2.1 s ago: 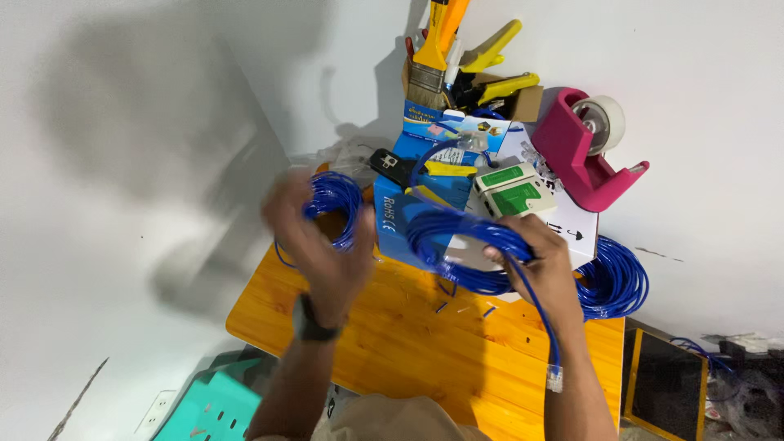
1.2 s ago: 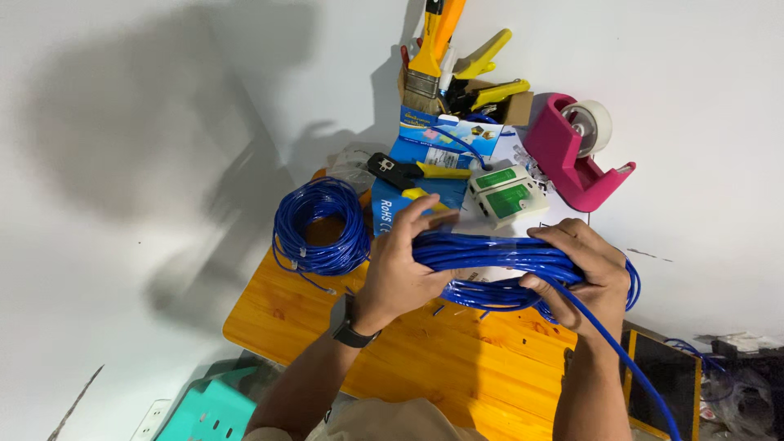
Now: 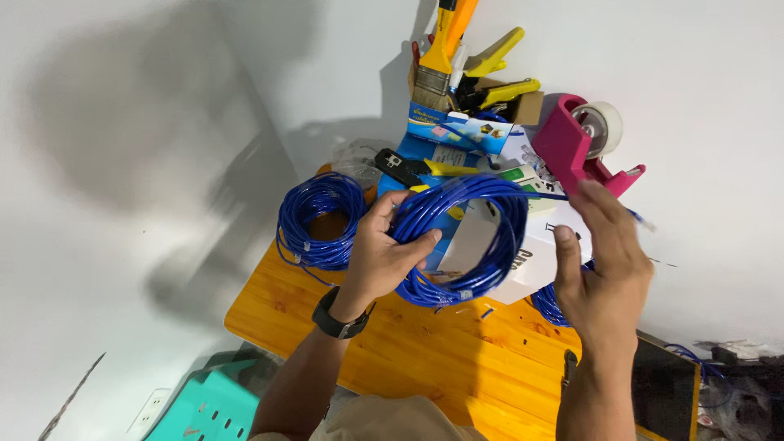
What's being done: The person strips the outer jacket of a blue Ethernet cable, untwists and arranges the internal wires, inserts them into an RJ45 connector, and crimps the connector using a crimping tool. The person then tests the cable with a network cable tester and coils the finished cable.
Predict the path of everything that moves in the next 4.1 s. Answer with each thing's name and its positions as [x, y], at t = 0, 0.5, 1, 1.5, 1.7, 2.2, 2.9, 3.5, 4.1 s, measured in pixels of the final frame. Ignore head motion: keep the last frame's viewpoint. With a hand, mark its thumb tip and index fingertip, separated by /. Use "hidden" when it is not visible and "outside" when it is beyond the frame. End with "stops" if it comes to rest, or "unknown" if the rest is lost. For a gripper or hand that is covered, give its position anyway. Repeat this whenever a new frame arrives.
coiled blue Ethernet cable with connectors: [458, 239] [393, 242] [309, 203] [309, 210] [310, 217] [312, 217] [320, 220] [328, 226] [333, 215]
left hand: [438, 233]/[426, 202] [341, 233]/[329, 210] [273, 180]/[274, 157] [288, 202]/[284, 190] [292, 210]/[281, 192] [296, 219]/[288, 195] [295, 209]/[301, 210] [295, 219]/[304, 226] [306, 213]/[305, 215]
right hand: [557, 225]/[569, 209] [446, 222]/[452, 186] [348, 202]/[353, 190] [342, 215]/[351, 213] [344, 219]/[357, 224] [342, 229]/[361, 223] [356, 242]/[382, 241] [361, 258]/[360, 266] [372, 240]/[372, 251]

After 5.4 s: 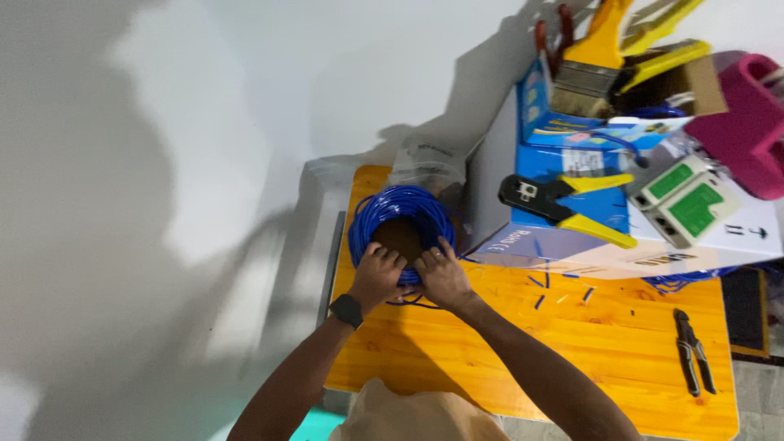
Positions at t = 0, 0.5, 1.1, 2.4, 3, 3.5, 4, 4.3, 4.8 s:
coiled blue Ethernet cable with connectors: [399, 230] [444, 261] outside stops
loosely coiled blue Ethernet cable: [686, 278] [686, 278] [686, 278] [647, 271] outside outside outside outside outside
left hand: [413, 293]/[401, 265] [440, 292]/[439, 240] [542, 322]/[544, 275] [559, 288]/[550, 246] [612, 239]/[579, 215] [649, 228]/[656, 223] [648, 250]/[651, 221] [700, 280]/[685, 224] [757, 305]/[720, 253]
right hand: [412, 291]/[420, 267] [442, 287]/[437, 250] [546, 303]/[555, 274] [593, 275]/[601, 263] [668, 297]/[695, 283] [716, 348]/[742, 341] [783, 357]/outside [751, 375]/[758, 358] [728, 388]/[778, 349]

